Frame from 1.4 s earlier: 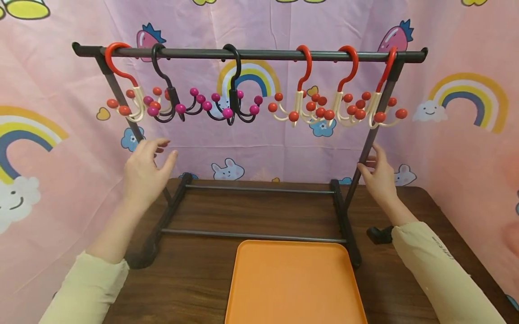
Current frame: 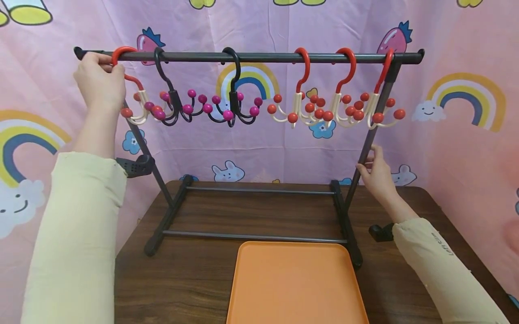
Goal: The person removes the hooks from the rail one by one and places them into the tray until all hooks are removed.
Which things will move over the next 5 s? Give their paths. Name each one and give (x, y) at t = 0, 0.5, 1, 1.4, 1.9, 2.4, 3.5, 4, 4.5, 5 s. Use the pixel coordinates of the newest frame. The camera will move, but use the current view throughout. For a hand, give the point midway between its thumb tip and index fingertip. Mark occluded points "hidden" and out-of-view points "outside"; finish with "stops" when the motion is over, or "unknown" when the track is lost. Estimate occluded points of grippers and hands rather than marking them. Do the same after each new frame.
red and cream multi-prong hook: (142, 96) (133, 89) (111, 87) (119, 110) (145, 149) (188, 181) (286, 233) (316, 257) (333, 260) (333, 260)
left hand: (106, 58) (107, 48) (81, 39) (93, 67) (121, 115) (168, 155) (276, 219) (309, 245) (326, 254) (313, 244)

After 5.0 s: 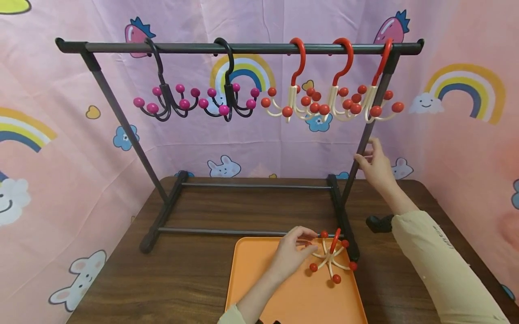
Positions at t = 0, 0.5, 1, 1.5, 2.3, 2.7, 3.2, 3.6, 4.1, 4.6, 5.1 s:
black hook with magenta balls: (165, 92) (165, 92) (165, 92) (165, 92) (163, 90) (151, 86) (143, 87) (142, 101) (166, 140) (209, 176) (249, 204)
left hand: (309, 240) (228, 188) (170, 120) (144, 66) (151, 58) (136, 50) (123, 53) (121, 69) (151, 115) (194, 157) (240, 191)

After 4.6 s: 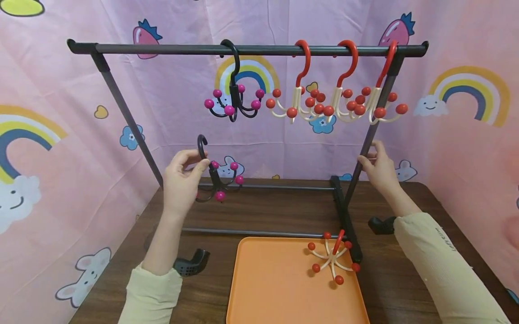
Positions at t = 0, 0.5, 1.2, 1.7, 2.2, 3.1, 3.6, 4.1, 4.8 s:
black hook with magenta balls: (214, 175) (253, 203) (287, 239) (300, 248) (305, 254) stops
left hand: (200, 156) (244, 190) (279, 230) (294, 242) (302, 251) (263, 187) (244, 121) (222, 67) (227, 61)

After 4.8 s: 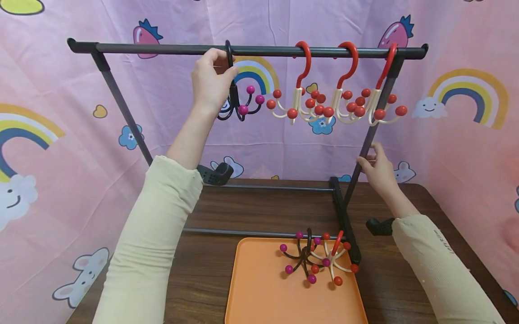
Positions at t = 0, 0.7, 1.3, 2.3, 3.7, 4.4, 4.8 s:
black hook with magenta balls: (234, 94) (233, 94) (241, 136) (269, 227) (274, 250) stops
left hand: (228, 62) (225, 63) (231, 112) (263, 213) (263, 234) (263, 171) (273, 127)

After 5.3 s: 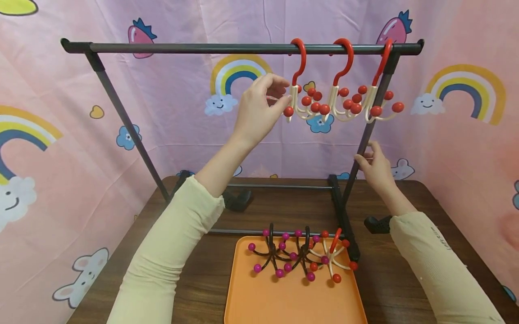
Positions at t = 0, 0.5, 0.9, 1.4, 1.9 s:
red and cream multi-prong hook: (294, 93) (294, 93) (294, 95) (293, 96) (282, 95)
left hand: (282, 91) (294, 74) (296, 70) (294, 69) (282, 63)

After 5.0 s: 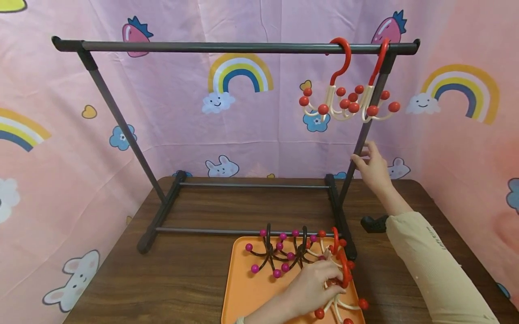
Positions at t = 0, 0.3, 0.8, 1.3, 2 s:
left hand: (337, 286) (333, 290) (323, 238) (323, 155) (336, 70)

